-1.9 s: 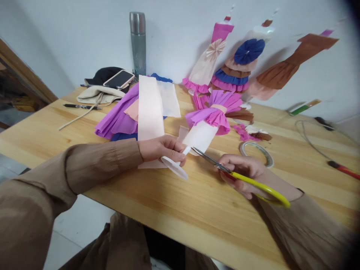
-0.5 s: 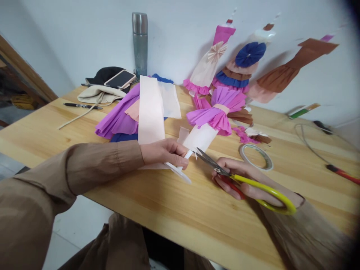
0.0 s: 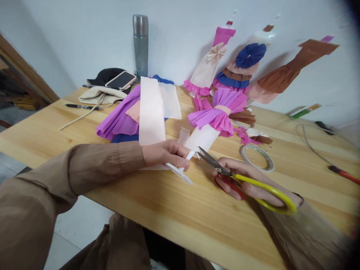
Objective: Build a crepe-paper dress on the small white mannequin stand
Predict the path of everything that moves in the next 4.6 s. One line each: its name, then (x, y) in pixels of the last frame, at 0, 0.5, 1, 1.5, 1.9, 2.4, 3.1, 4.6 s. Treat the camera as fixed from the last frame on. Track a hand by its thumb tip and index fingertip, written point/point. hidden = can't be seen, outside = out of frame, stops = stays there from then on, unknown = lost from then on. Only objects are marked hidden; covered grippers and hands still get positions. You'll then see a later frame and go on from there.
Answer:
yellow and red handled scissors: (235, 177) (235, 177) (234, 177) (232, 179) (231, 179) (229, 179) (229, 178) (224, 184)
right hand: (244, 186)/(213, 176) (247, 188)/(216, 179) (245, 188)/(214, 178) (236, 189)/(216, 181) (236, 187)/(215, 181) (235, 190)/(219, 183) (230, 189)/(218, 182) (213, 196)/(219, 184)

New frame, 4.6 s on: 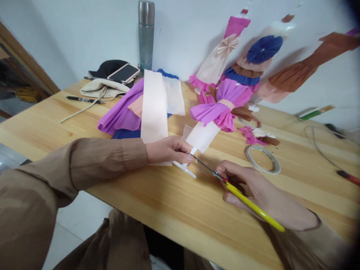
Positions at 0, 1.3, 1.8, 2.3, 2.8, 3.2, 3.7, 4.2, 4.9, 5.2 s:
yellow and red handled scissors: (228, 185) (235, 180) (232, 180) (230, 179) (229, 178) (229, 178) (227, 177) (236, 182) (248, 180) (246, 180)
white mannequin stand with purple bow and brown fan dress: (214, 120) (220, 118) (221, 122) (222, 124) (220, 123) (220, 124) (218, 123) (208, 112) (211, 98) (212, 99)
left hand: (198, 164)/(184, 166) (199, 166)/(180, 164) (198, 167)/(179, 165) (196, 167)/(180, 166) (196, 167)/(179, 165) (195, 167)/(178, 164) (194, 166)/(178, 164) (197, 156)/(178, 159) (197, 152)/(185, 156) (197, 154)/(181, 155)
right hand: (217, 197)/(223, 185) (234, 189)/(226, 183) (228, 187)/(221, 182) (225, 185)/(219, 182) (220, 183)/(219, 182) (218, 183)/(219, 181) (218, 183)/(220, 182) (228, 191)/(228, 184) (238, 182)/(238, 181) (242, 185)/(235, 181)

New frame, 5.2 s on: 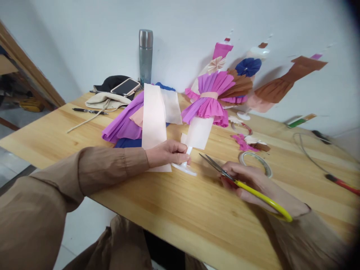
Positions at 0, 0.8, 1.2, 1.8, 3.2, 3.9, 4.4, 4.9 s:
yellow and red handled scissors: (237, 183) (228, 184) (232, 188) (225, 187) (227, 155) stops
white mannequin stand with purple bow and brown fan dress: (204, 113) (209, 114) (208, 113) (213, 120) (233, 108) (243, 103) (238, 104) (240, 101)
left hand: (193, 160)/(179, 161) (199, 168)/(177, 163) (198, 167)/(175, 162) (194, 171)/(178, 167) (200, 144)/(193, 143) (214, 131)/(203, 132) (208, 126)/(198, 135) (209, 124)/(203, 135)
right hand: (234, 188)/(229, 186) (222, 194)/(215, 183) (238, 196)/(212, 186) (228, 194)/(207, 184) (197, 138)/(201, 142) (201, 136)/(204, 142) (198, 139)/(200, 144) unknown

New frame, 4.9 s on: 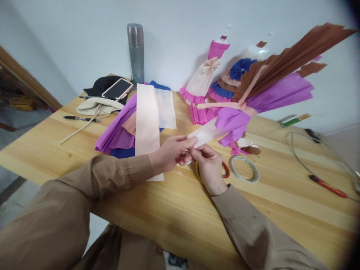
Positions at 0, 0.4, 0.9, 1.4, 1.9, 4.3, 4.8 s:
yellow and red handled scissors: (213, 171) (213, 171) (213, 171) (213, 171) (213, 171) (229, 171) (227, 170)
white mannequin stand with purple bow and brown fan dress: (228, 118) (228, 116) (207, 122) (213, 123) (204, 124) (210, 118) (215, 120)
left hand: (198, 138)/(192, 150) (190, 134)/(193, 148) (199, 155)/(195, 159) (197, 158)/(194, 167) (199, 158)/(194, 167) (198, 159)/(193, 167) (199, 162)/(193, 170)

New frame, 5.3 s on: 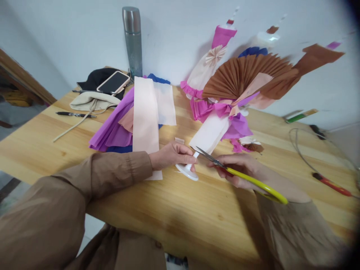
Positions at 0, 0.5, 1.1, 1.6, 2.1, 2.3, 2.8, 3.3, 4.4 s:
yellow and red handled scissors: (229, 170) (229, 171) (230, 171) (230, 171) (230, 170) (230, 170) (231, 171) (237, 173) (229, 171)
right hand: (228, 184)/(209, 170) (228, 185)/(210, 173) (228, 184)/(210, 172) (228, 184)/(213, 175) (227, 181)/(213, 173) (227, 181)/(213, 174) (230, 182)/(214, 173) (238, 185)/(218, 178) (231, 180)/(216, 177)

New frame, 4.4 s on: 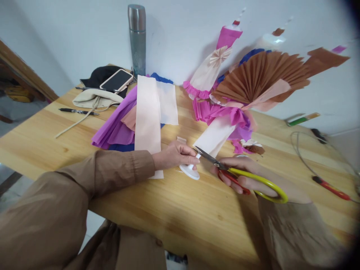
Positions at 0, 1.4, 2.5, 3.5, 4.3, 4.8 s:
yellow and red handled scissors: (232, 172) (228, 169) (229, 170) hidden (238, 175) (238, 175)
right hand: (234, 181)/(217, 177) (222, 178)/(209, 170) (225, 181)/(212, 173) unknown

